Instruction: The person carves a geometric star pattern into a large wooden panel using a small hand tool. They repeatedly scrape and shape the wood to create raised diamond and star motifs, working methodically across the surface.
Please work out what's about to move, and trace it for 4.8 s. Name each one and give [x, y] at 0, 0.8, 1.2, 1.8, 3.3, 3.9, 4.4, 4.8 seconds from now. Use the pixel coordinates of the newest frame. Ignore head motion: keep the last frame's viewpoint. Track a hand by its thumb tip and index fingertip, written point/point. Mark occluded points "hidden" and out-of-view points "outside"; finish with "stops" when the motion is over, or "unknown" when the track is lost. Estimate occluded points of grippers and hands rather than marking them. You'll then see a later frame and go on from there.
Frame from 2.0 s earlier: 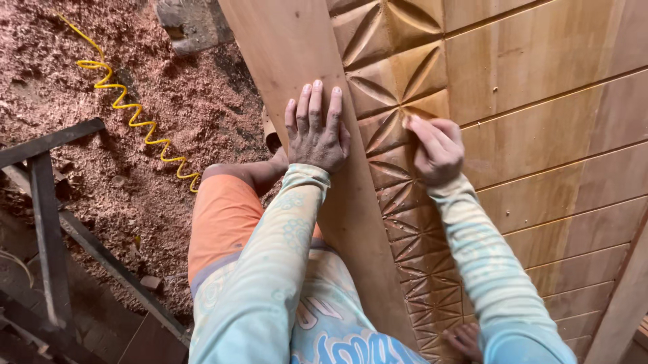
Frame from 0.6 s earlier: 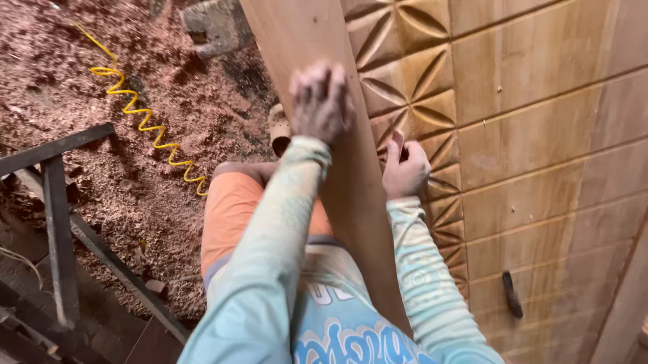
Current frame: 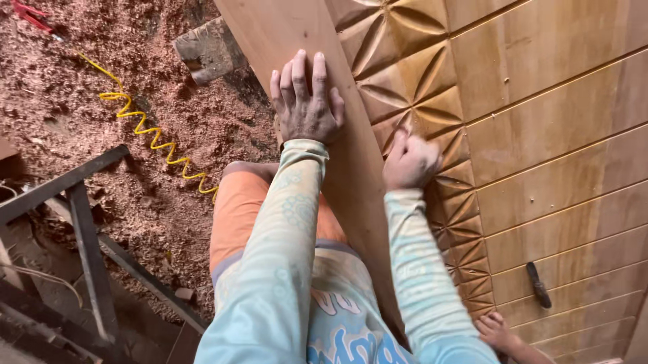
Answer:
small folded piece of sandpaper: [403, 131] [403, 138] [401, 121] [400, 106] [379, 122] [391, 102] [392, 96] [381, 106]
left hand: [332, 90]/[317, 51] [330, 86]/[314, 45] [324, 90]/[311, 51] [315, 87]/[301, 48] [378, 133]/[375, 120] [391, 108]/[381, 109] [392, 105]/[385, 98] [386, 110]/[379, 106]
right hand: [401, 127]/[405, 144] [399, 124]/[399, 138] [395, 122]/[396, 140] [394, 110]/[392, 128] [379, 136]/[377, 134] [476, 102]/[521, 95] [476, 111]/[522, 97] [474, 109]/[522, 98]

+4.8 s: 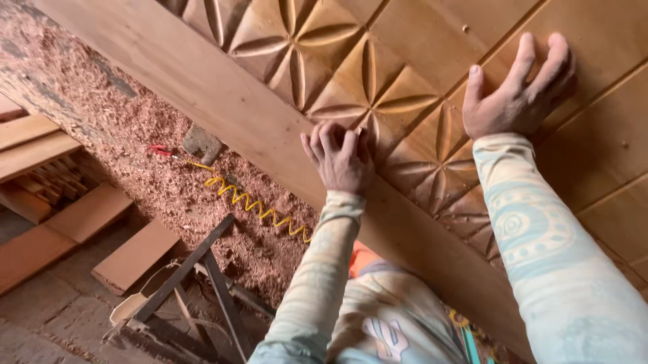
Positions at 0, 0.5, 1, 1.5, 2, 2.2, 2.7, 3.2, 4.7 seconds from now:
small folded piece of sandpaper: [360, 130] [369, 116] [373, 123] [373, 133] [377, 126] [375, 137] [374, 115] [378, 124] [363, 176]
left hand: [366, 132]/[359, 131] [371, 124]/[366, 122] [371, 128]/[367, 121] [372, 132]/[370, 131] [376, 128]/[370, 131] [375, 134]/[371, 135] [378, 124]/[372, 121] [378, 128]/[376, 125] [333, 187]/[325, 150]
right hand: [475, 78]/[527, 35] [478, 81]/[527, 35] [478, 82]/[534, 41] [483, 84]/[543, 42] [481, 91]/[540, 53] [484, 88]/[541, 48] [488, 87]/[543, 48] [489, 84]/[549, 45] [365, 183]/[369, 177]

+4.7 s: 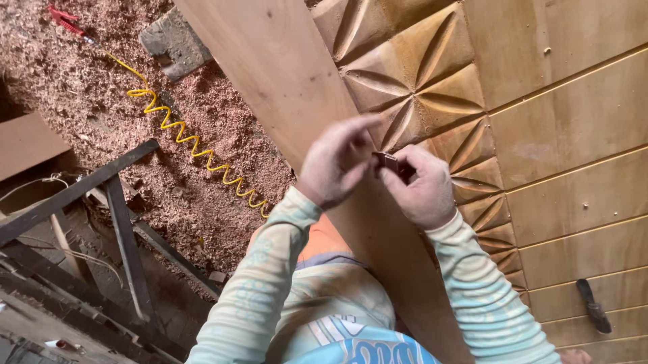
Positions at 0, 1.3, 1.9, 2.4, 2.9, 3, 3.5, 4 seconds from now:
small folded piece of sandpaper: [387, 160] [408, 103] [403, 122] [412, 95] [412, 93] [405, 110] [417, 89] [577, 54]
left hand: [358, 163]/[371, 119] [336, 108]/[334, 71] [337, 111]/[340, 73] [337, 112]/[337, 74] [338, 112]/[335, 72] [337, 110]/[336, 70] [338, 110]/[337, 70] [337, 101]/[335, 63]
right hand: [387, 167]/[393, 162] [404, 104]/[407, 119] [401, 111]/[404, 125] [406, 103]/[406, 117] [404, 102]/[406, 113] [401, 106]/[403, 123] [407, 98]/[408, 117] [636, 7]/[604, 48]

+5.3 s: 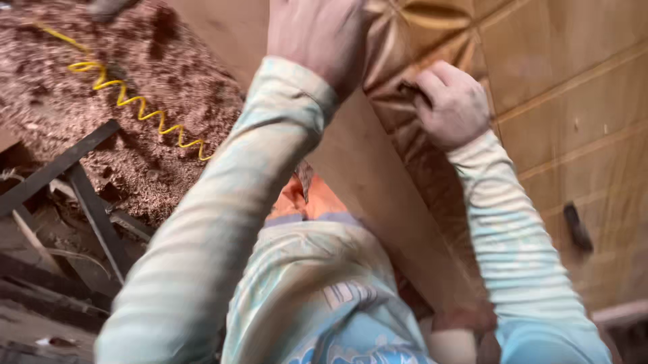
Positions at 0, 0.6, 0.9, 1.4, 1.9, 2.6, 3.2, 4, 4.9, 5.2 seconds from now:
small folded piece of sandpaper: [410, 90] [416, 72] [420, 63] [425, 46] hidden hidden hidden [431, 71] [413, 68] [418, 69]
right hand: [414, 87]/[420, 84] [415, 76]/[411, 71] [405, 79]/[398, 74] [425, 60]/[443, 56] [411, 77]/[420, 92] [406, 79]/[410, 94] [410, 74]/[416, 90] [418, 80]/[428, 96] [403, 77]/[430, 82] [415, 70]/[418, 61]

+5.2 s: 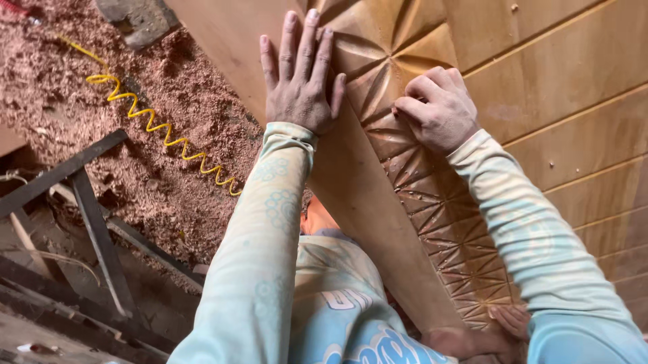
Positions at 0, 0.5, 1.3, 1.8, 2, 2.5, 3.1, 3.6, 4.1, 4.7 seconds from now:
small folded piece of sandpaper: [397, 110] [395, 106] [391, 98] [399, 87] [391, 99] [403, 87] [416, 85] [434, 66] [427, 76] [421, 77]
left hand: [341, 74]/[325, 23] [342, 74]/[326, 23] [387, 106]/[382, 94] [380, 97]/[388, 90] [384, 105]/[388, 96] [385, 96]/[399, 88] [406, 85]/[415, 74] [413, 75]/[431, 62] [420, 82]/[429, 69] [410, 86]/[419, 70]
right hand: [395, 111]/[397, 104] [380, 122]/[382, 95] [440, 91]/[490, 69] [442, 90]/[481, 82] [446, 93]/[490, 82] [445, 92]/[481, 82] [443, 90]/[480, 84] [441, 89]/[483, 81] [438, 93]/[488, 79] [444, 92]/[496, 77]

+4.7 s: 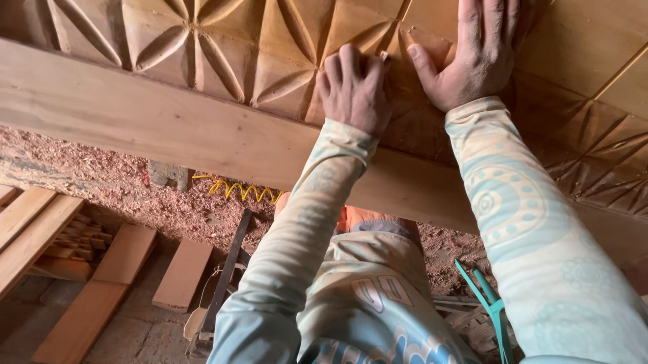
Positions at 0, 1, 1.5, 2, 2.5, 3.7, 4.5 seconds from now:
small folded piece of sandpaper: [384, 57] [386, 43] [386, 42] [395, 14] [379, 56] [358, 51] [343, 48]
left hand: [379, 72]/[376, 52] [379, 61]/[377, 42] [381, 63]/[379, 47] [379, 60]/[386, 30] [376, 69]/[371, 55] [240, 103]/[198, 103] [236, 106]/[194, 105]
right hand: [420, 49]/outside [413, 51]/outside [413, 46]/outside [413, 48]/outside [413, 40]/outside [360, 51]/[358, 45] [358, 39]/[343, 43]

